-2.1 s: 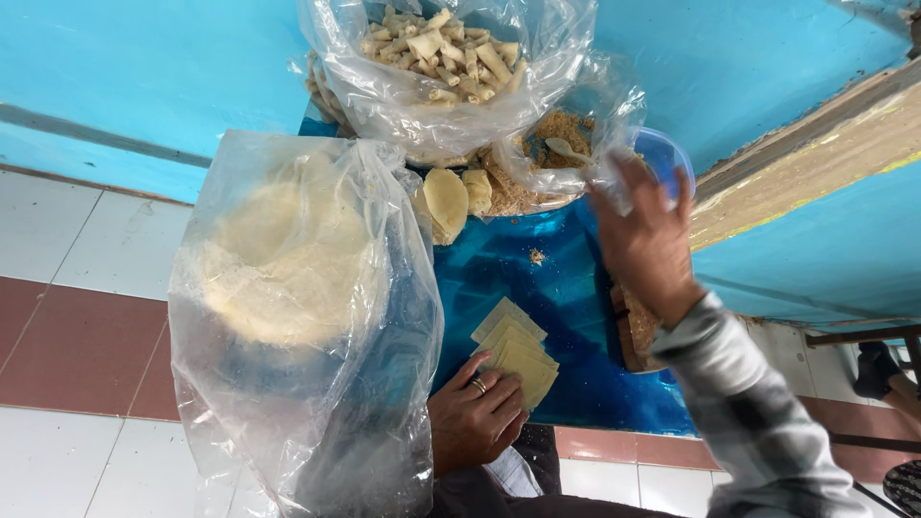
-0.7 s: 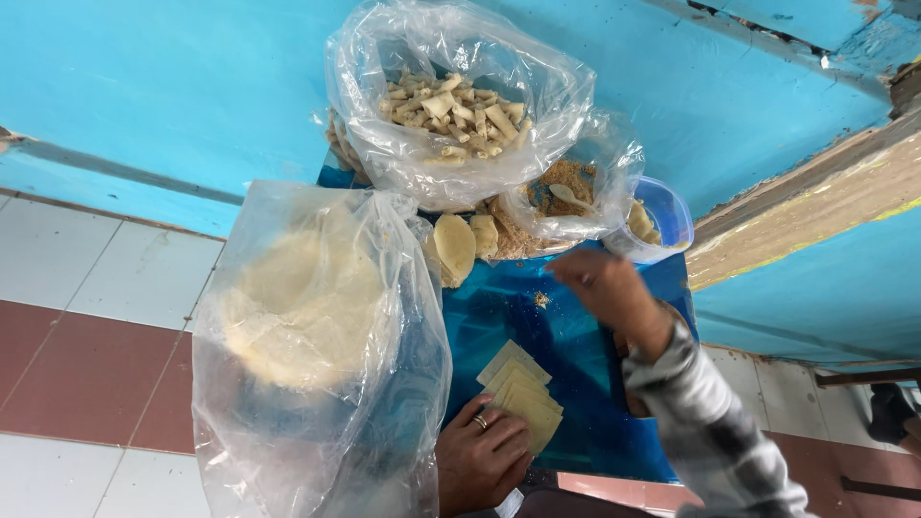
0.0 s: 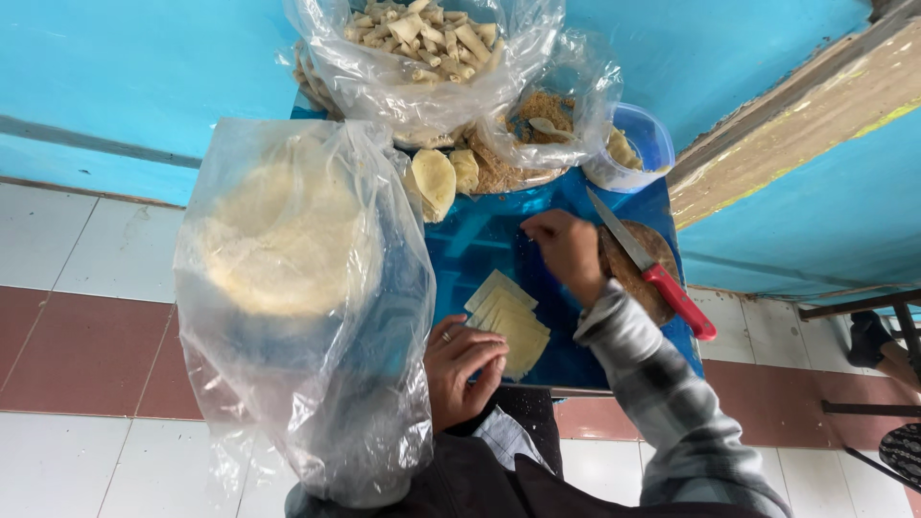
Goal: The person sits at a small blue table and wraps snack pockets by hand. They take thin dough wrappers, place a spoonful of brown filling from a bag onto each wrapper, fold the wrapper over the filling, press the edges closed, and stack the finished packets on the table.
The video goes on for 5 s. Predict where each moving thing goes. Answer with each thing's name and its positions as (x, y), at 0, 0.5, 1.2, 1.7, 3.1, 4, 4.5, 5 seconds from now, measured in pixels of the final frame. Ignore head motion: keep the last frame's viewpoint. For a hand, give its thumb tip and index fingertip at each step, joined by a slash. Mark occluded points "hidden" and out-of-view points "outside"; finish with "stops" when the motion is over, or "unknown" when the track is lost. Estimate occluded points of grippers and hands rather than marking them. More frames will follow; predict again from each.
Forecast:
small rolled dough snack: hidden hidden hidden hidden hidden hidden (505, 132) (499, 264)
left hand: (501, 357)/(502, 350) (488, 330)/(489, 329) (488, 338)/(489, 334) (492, 340)/(492, 339) (480, 311)/(479, 310) (502, 346)/(489, 343) (486, 304)/(486, 294) (496, 277)/(494, 272)
right hand: (530, 226)/(526, 220) (517, 338)/(508, 332) (535, 230)/(514, 220) (548, 229)/(530, 220) (518, 335)/(511, 321) (425, 40)/(417, 29) (508, 133)/(502, 127) (518, 275)/(508, 260)

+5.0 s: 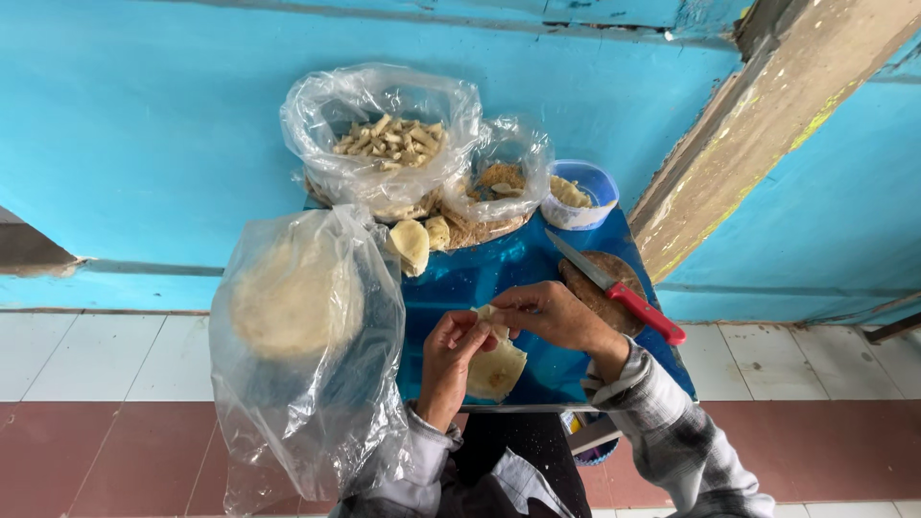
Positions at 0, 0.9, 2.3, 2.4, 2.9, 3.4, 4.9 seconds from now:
small rolled dough snack: (485, 312) (472, 292) (470, 298) (472, 290) (472, 293) (471, 300) (484, 291)
left hand: (484, 324)/(483, 320) (466, 291)/(458, 289) (468, 307)/(469, 289) (470, 304)/(469, 299) (471, 299)/(465, 297) (473, 301)/(468, 301) (473, 299)/(481, 296)
right hand: (501, 318)/(493, 308) (477, 277)/(479, 271) (483, 305)/(478, 298) (483, 305)/(479, 299) (481, 310)/(478, 303) (477, 300)/(484, 292) (578, 215)/(586, 184)

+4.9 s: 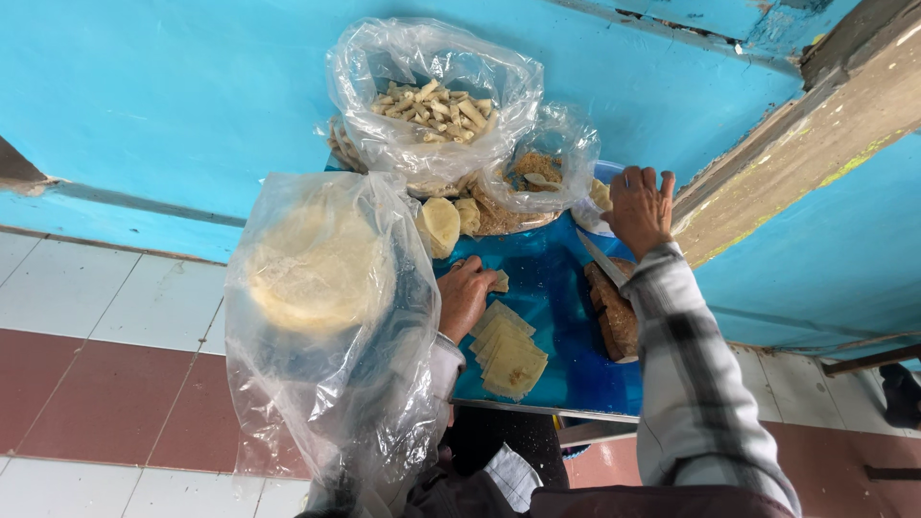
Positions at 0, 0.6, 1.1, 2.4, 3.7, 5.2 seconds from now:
left hand: (486, 287)/(494, 284) (487, 285)/(490, 283) (490, 277)/(482, 274) (478, 254)/(483, 252) (501, 409)/(499, 383) (500, 411)/(499, 391)
right hand: (600, 216)/(615, 186) (538, 287)/(501, 265) (499, 282)/(500, 276) (541, 208)/(546, 192) (576, 253)/(568, 241) (548, 186)/(557, 185)

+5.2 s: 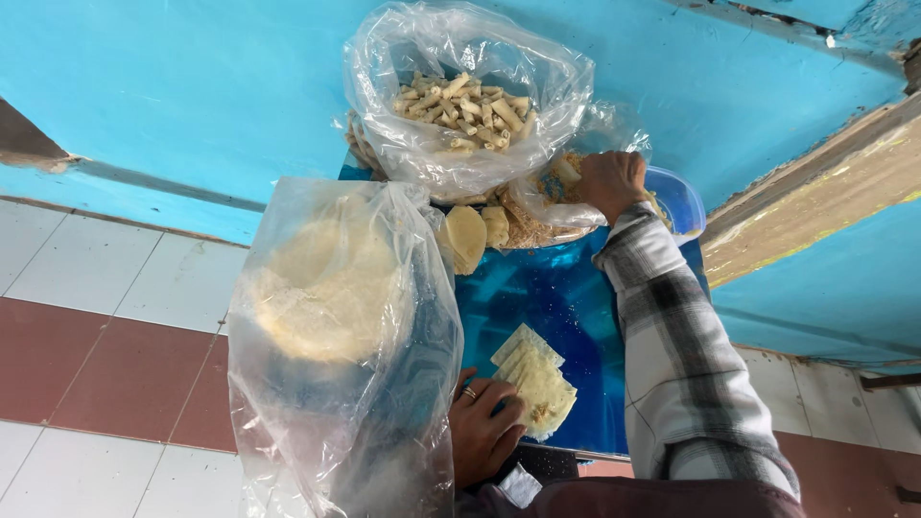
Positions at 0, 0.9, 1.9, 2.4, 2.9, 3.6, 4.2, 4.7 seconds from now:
small pale plastic spoon: (567, 168) (580, 177) (548, 384) (545, 383) (587, 237) (580, 187) stops
left hand: (520, 432)/(520, 411) (514, 423)/(519, 404) (533, 392)/(521, 361) (523, 389)/(516, 364) (526, 424)/(525, 400) (506, 414)/(496, 409) (513, 413)/(501, 404) (522, 414)/(513, 390)
right hand: (584, 182)/(593, 181) (599, 174)/(594, 167) (568, 380)/(559, 367) (571, 374)/(564, 363) (622, 244)/(608, 232) (564, 379)/(568, 371) (558, 391)/(564, 383) (546, 402)/(554, 382)

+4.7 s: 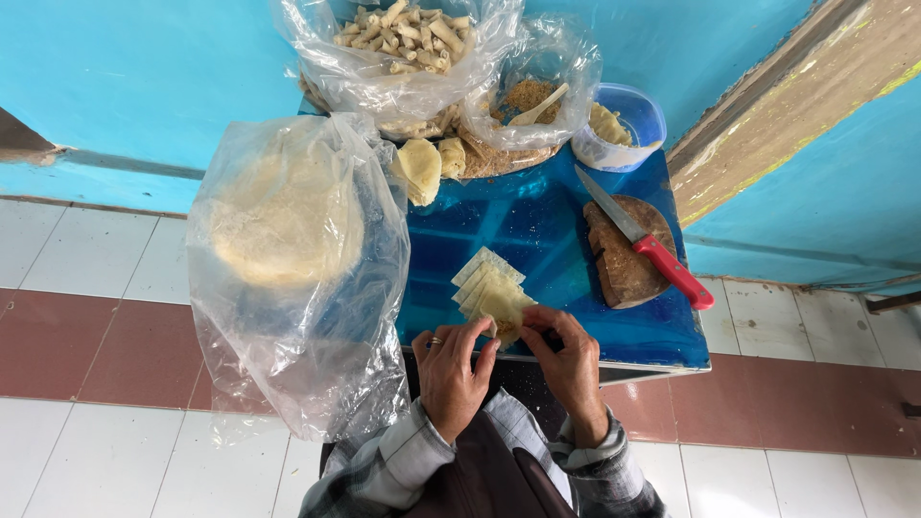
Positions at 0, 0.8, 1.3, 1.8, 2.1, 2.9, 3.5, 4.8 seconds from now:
thin pale dough wrapper: (505, 311) (500, 318) (498, 319) (499, 321) (494, 316) (493, 306) (495, 298) (495, 247)
left hand: (498, 341)/(487, 318) (492, 322)/(491, 317) (489, 316)/(483, 311) (494, 322)/(490, 318) (488, 312)/(485, 313) (491, 316)/(489, 304) (484, 307)/(489, 292) (487, 283)/(488, 290)
right hand: (523, 329)/(530, 310) (507, 331)/(508, 318) (507, 332)/(503, 317) (501, 319)/(507, 309) (505, 329)/(507, 315) (507, 312)/(506, 298) (509, 303)/(504, 289) (525, 250)/(523, 243)

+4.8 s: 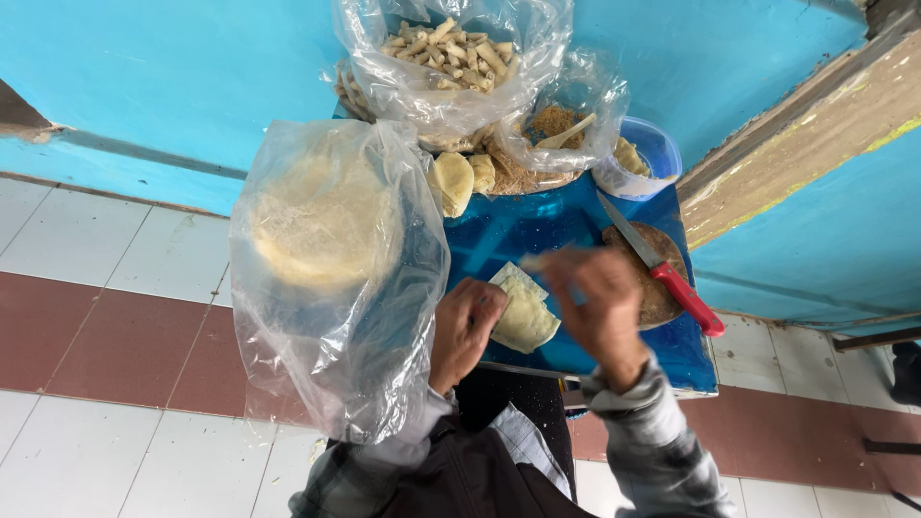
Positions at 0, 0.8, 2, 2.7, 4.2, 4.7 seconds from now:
small pale plastic spoon: (563, 137) (548, 152) (580, 132) (523, 324) (585, 186) (547, 124)
left hand: (504, 298)/(503, 305) (500, 354)/(487, 334) (497, 348)/(485, 338) (513, 342)/(508, 308) (488, 350)/(484, 329) (491, 340)/(483, 336)
right hand: (549, 268)/(550, 261) (562, 148)/(562, 152) (595, 136)/(595, 133) (549, 323)/(545, 314) (622, 193)/(615, 176) (558, 321)/(563, 315)

